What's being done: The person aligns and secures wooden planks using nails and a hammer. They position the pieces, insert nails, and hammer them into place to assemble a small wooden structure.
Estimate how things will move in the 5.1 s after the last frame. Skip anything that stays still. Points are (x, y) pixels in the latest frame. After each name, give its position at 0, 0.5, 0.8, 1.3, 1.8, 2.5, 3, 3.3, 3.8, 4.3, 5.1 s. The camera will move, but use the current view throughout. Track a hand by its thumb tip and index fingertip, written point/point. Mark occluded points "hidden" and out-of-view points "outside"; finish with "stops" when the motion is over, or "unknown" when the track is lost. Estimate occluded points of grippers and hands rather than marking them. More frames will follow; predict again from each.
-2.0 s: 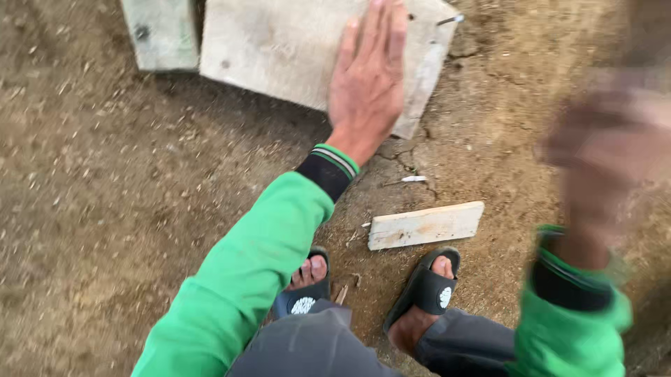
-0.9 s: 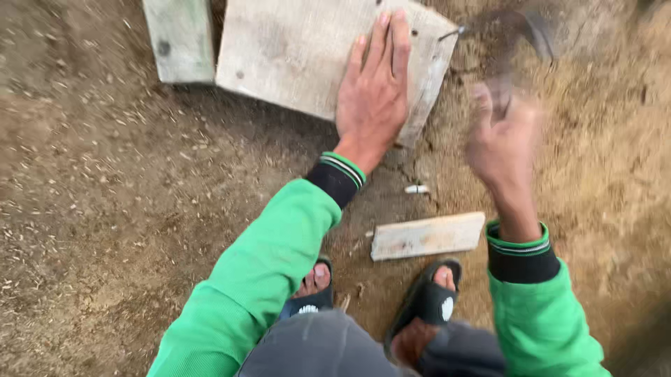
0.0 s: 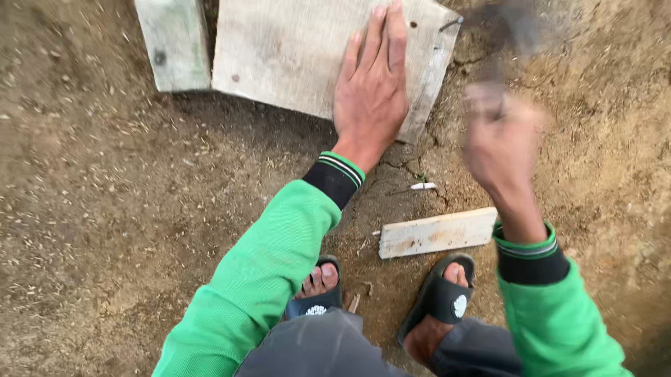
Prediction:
claw hammer with wooden handle: (496, 61) (513, 149) (531, 161) (559, 127) (559, 127) (559, 127) (559, 127) (559, 127) (511, 151) (552, 182) (618, 204)
wide pale wooden board with a nail: (327, 52) (347, 71) (339, 50) (386, 102) (366, 104) (364, 41) (368, 52) (379, 52) (356, 67) stops
left hand: (395, 58)/(397, 1) (426, 67)/outside (434, 46)/outside (471, 93)/(421, 39) (460, 93)/(412, 46) (459, 76)/(429, 20) (452, 82)/(446, 4) (459, 68)/(457, 26) (444, 89)/(433, 64) (428, 85)/(412, 61) (401, 75)/(413, 40)
right hand: (498, 91)/(496, 111) (490, 165)/(488, 176) (506, 165)/(543, 154) (481, 134)/(425, 104) (436, 150)/(422, 102) (435, 115)/(430, 108) (424, 111)/(427, 136) (429, 126)/(432, 152) (446, 168)/(474, 158) (471, 192)/(480, 191) (519, 200)/(527, 187)

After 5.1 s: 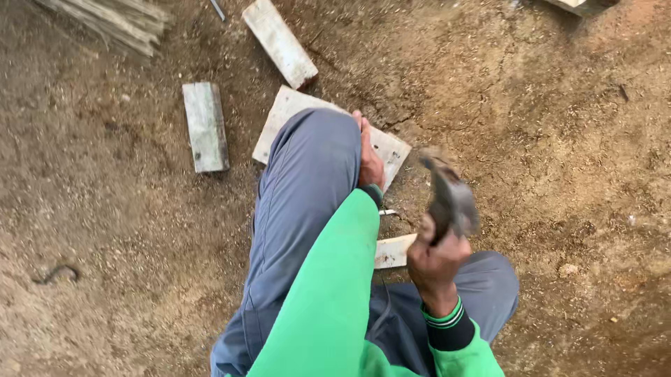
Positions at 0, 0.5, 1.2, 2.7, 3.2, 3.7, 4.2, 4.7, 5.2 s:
claw hammer with wooden handle: (446, 209) (407, 192) (408, 185) (399, 185) (465, 222) (423, 190) (397, 174) (414, 193) (469, 201)
right hand: (424, 213)/(435, 204) (404, 203)/(416, 185) (404, 197)/(420, 192) (398, 199)/(410, 188) (448, 202)/(442, 201) (404, 197)/(413, 194) (399, 190)/(419, 184) (409, 183)/(421, 182) (415, 182)/(419, 186)

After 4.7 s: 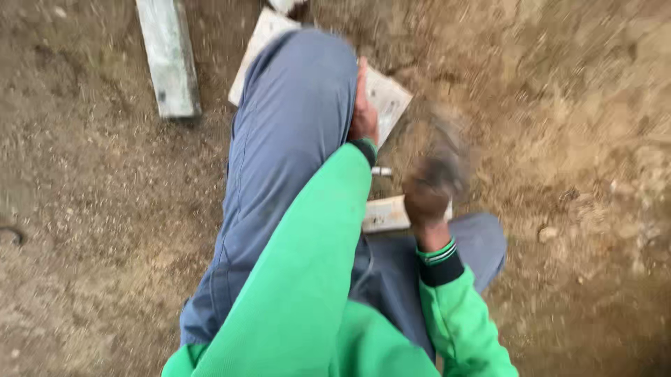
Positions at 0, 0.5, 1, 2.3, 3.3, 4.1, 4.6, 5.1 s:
claw hammer with wooden handle: (440, 168) (508, 180) (427, 152) (439, 158) (464, 145) (459, 148) (436, 149) (435, 141)
left hand: (359, 105)/(363, 64) (359, 107)/(358, 66) (362, 96)/(361, 65) (357, 101)/(361, 64) (356, 102)/(363, 63) (388, 85)/(353, 59) (366, 75)/(357, 59) (361, 76)/(352, 58)
right hand: (429, 154)/(440, 152) (437, 154)/(438, 157) (410, 171)/(414, 165) (428, 150)/(425, 155) (433, 149)/(426, 160) (452, 146)/(441, 161) (426, 150)/(423, 162) (428, 148)/(423, 149)

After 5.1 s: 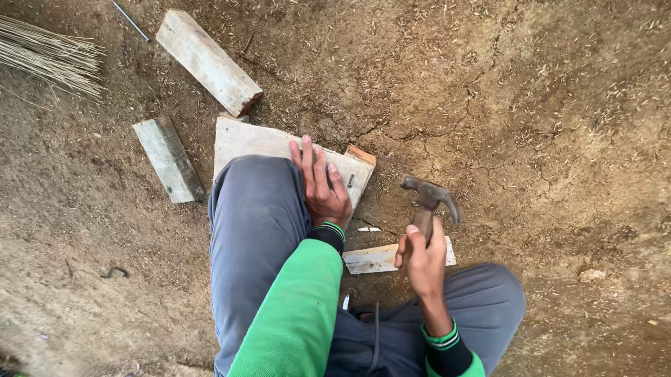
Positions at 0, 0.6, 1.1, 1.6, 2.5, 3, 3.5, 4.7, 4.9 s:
claw hammer with wooden handle: (424, 217) (374, 235) (379, 230) (376, 230) (423, 220) (423, 219) (422, 219) (406, 214) (406, 214)
right hand: (413, 228)/(411, 226) (362, 242)/(376, 244) (367, 240)/(383, 236) (365, 240)/(375, 237) (409, 216)/(410, 224) (407, 216)/(414, 219) (406, 218)/(423, 225) (344, 188)/(360, 166) (346, 185)/(358, 167)

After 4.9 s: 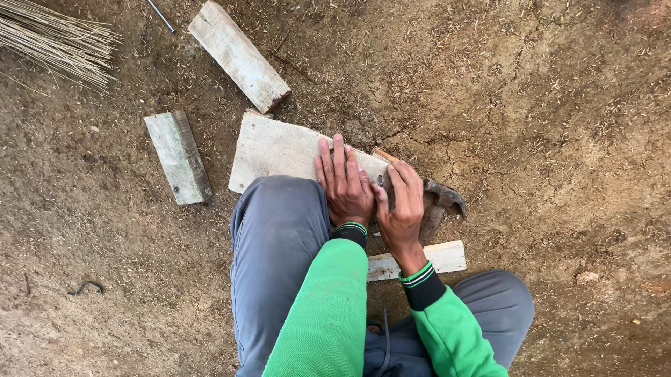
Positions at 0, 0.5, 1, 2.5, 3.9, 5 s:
claw hammer with wooden handle: (436, 214) (436, 214) (436, 214) (432, 221) (399, 184) (416, 152)
left hand: (358, 169)/(347, 146) (358, 170)/(346, 145) (358, 169)/(347, 145) (362, 170)/(352, 146) (364, 169)/(358, 148) (375, 162)/(366, 140)
right hand: (378, 184)/(391, 168) (379, 178)/(389, 166) (379, 191)/(383, 175) (421, 242)/(420, 234) (390, 213)/(386, 196) (409, 168)/(419, 162)

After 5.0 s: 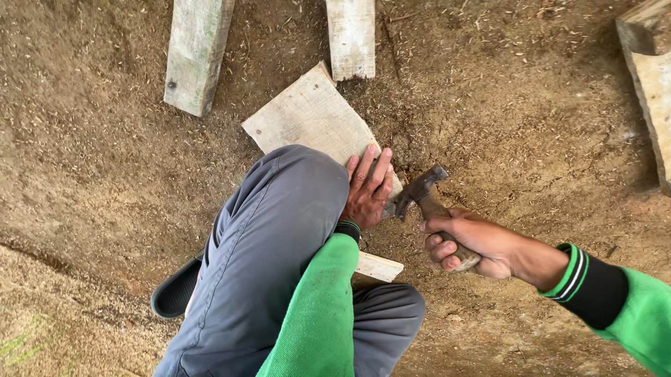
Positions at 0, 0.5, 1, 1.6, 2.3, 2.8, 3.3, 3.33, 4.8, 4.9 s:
claw hammer with wooden handle: (431, 209) (435, 205) (413, 245) (402, 248) (437, 247) (424, 278) (442, 305) (433, 302) (398, 268) (412, 280)
right hand: (426, 226)/(433, 224) (432, 228)/(435, 224) (388, 261)/(390, 264) (388, 273)/(401, 265) (414, 265)/(417, 249) (402, 290)/(426, 278) (403, 303)/(429, 295) (397, 295)/(423, 285) (379, 285)/(392, 271) (388, 283)/(401, 289)

